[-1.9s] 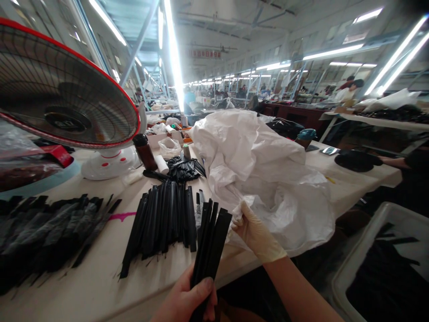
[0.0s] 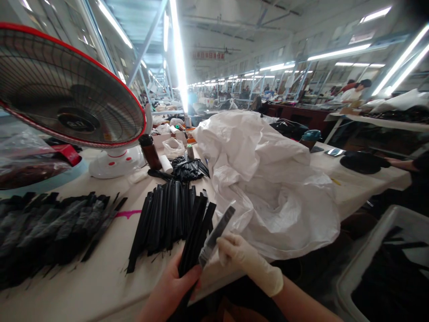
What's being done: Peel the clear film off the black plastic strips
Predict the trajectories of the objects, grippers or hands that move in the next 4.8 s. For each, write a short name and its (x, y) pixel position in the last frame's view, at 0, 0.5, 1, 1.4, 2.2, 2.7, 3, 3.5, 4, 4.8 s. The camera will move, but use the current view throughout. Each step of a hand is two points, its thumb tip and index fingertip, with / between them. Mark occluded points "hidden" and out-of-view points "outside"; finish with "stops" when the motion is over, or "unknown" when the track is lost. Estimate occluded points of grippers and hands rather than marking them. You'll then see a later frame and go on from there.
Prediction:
bundle of black plastic strips: (194, 246) (192, 217) (190, 214) (196, 222) (207, 235) (204, 245) (208, 247) (192, 239) (186, 240) (191, 226)
black plastic strip: (214, 238) (204, 213) (205, 210) hidden hidden hidden hidden hidden hidden hidden
black plastic strip: hidden hidden hidden (204, 211) (217, 224) (216, 236) (221, 241) (217, 221) (209, 226) (203, 217)
clear film sleeve: (212, 242) (204, 209) (205, 204) hidden hidden hidden hidden hidden hidden hidden
clear film sleeve: hidden hidden hidden hidden (232, 216) (237, 208) (234, 215) (221, 214) (208, 228) (203, 207)
left hand: (207, 263)/(200, 263) (204, 218)/(200, 226) (201, 220)/(197, 229) (208, 226)/(205, 234) (215, 236)/(214, 247) (213, 257)/(210, 264) (216, 258)/(214, 262) (202, 244)/(197, 252) (200, 246)/(195, 252) (204, 234)/(200, 232)
right hand: (216, 229)/(217, 248) (247, 198)/(237, 199) (253, 186)/(256, 183) (260, 204)/(259, 198) (237, 210)/(235, 205) (240, 199)/(241, 210) (234, 202)/(237, 212) (212, 230)/(211, 235) (212, 221)/(203, 227) (251, 184)/(251, 190)

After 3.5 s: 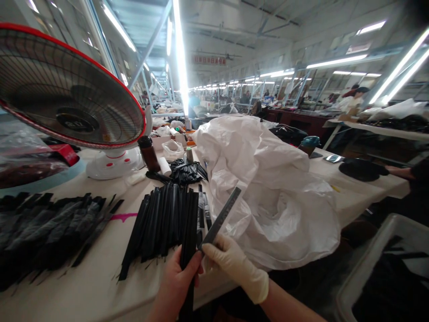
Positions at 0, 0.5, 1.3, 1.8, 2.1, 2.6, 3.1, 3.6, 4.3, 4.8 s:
bundle of black plastic strips: (190, 246) (183, 246) (188, 232) (204, 233) (197, 243) (192, 257) (195, 258) (203, 259) (200, 256) (202, 251)
black plastic strip: (216, 227) (207, 232) (202, 222) hidden hidden hidden hidden hidden hidden hidden
black plastic strip: hidden hidden hidden (210, 213) (206, 226) (208, 249) (212, 250) (220, 250) (217, 248) (216, 249)
clear film sleeve: (220, 220) (206, 234) (201, 212) hidden hidden hidden hidden hidden hidden hidden
clear film sleeve: hidden hidden hidden (222, 225) (225, 223) (228, 219) (230, 215) (235, 213) (233, 214) (226, 229)
left hand: (200, 252)/(194, 260) (197, 254)/(192, 259) (202, 241)/(198, 238) (223, 243)/(214, 236) (204, 244)/(207, 247) (198, 270)/(204, 276) (203, 272)/(207, 278) (209, 273)/(215, 279) (209, 267)/(213, 273) (208, 262)/(211, 273)
right hand: (210, 237)/(209, 242) (210, 228)/(201, 233) (252, 189)/(252, 196) (221, 229)/(219, 230) (224, 230)/(226, 237) (232, 214)/(231, 211) (235, 213)/(234, 204) (236, 211)/(234, 210) (234, 213)/(234, 204) (218, 243)/(215, 232)

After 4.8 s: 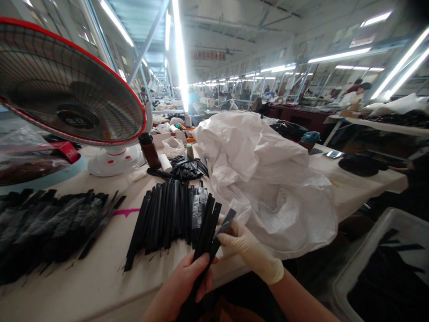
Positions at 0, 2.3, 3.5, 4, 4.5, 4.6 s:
bundle of black plastic strips: (203, 243) (191, 239) (202, 241) (199, 238) (200, 236) (200, 232)
black plastic strip: (217, 241) (202, 231) hidden hidden hidden hidden
clear film sleeve: (227, 222) (202, 229) hidden hidden hidden hidden
clear film sleeve: hidden (227, 222) (236, 209) (223, 231) (219, 240) (215, 236)
left hand: (210, 253)/(212, 264) (198, 251)/(197, 253) (207, 258)/(204, 263) (209, 250)/(205, 256) (211, 249)/(207, 256) (212, 243)/(207, 251)
right hand: (219, 235)/(216, 225) (230, 211)/(227, 217) (238, 206)/(236, 200) (227, 219)/(215, 225) (215, 231)/(203, 237) (217, 231)/(206, 235)

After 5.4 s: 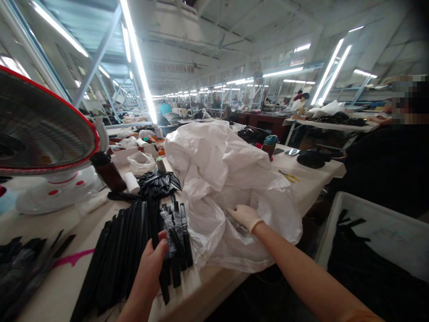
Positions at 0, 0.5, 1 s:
bundle of black plastic strips: (157, 246) (174, 257) (196, 256)
clear film sleeve: hidden (231, 220) (213, 263)
left hand: (169, 238)/(168, 233) (189, 254)/(187, 250) (211, 267)/(208, 265)
right hand: (229, 211)/(235, 216) (234, 214)/(239, 224) (213, 257)/(204, 271)

